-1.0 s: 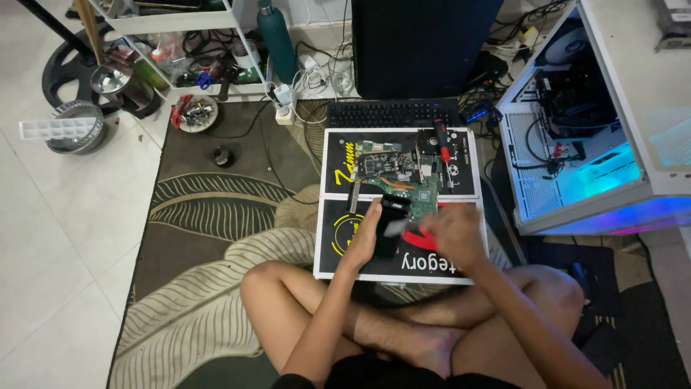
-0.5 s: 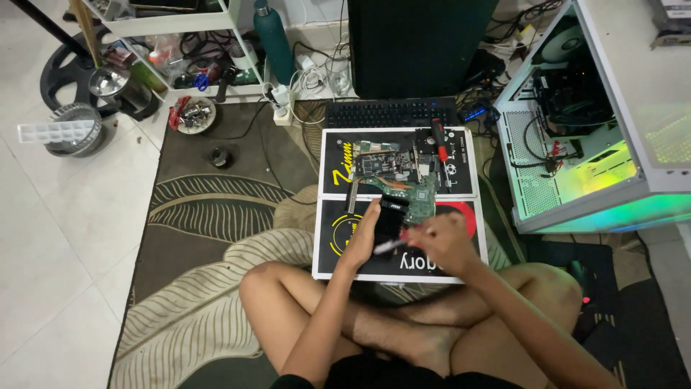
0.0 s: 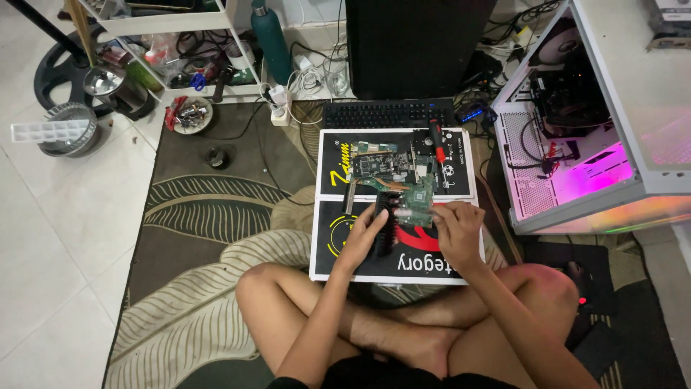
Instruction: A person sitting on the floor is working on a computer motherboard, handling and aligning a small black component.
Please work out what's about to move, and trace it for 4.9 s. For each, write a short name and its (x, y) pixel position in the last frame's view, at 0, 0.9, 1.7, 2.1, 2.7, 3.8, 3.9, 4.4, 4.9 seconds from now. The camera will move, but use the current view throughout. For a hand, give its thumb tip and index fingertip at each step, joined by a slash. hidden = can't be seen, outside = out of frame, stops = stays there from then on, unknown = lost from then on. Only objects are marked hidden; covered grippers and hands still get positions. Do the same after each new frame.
red and white toothbrush: (421, 214) (415, 216) (419, 213) (398, 241) (426, 204) (409, 225) (398, 245) (397, 244) (399, 238)
left hand: (387, 214)/(391, 202) (379, 206)/(383, 194) (375, 206)/(385, 197) (365, 204)/(379, 195) (373, 207)/(385, 198) (370, 203)/(384, 196) (369, 202)/(383, 195) (374, 207)/(385, 199) (380, 210)/(388, 201)
right hand: (430, 218)/(428, 208) (425, 221)/(422, 218) (421, 222)/(417, 217) (408, 235)/(407, 231) (427, 214)/(425, 216) (413, 225)/(416, 225) (407, 233)/(411, 231) (414, 226)/(414, 228) (416, 225)/(419, 227)

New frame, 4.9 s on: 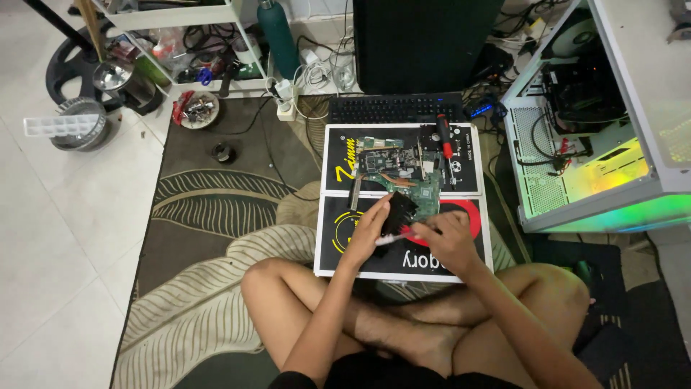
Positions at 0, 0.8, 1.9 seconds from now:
red and white toothbrush: (404, 234) (403, 234) (425, 210)

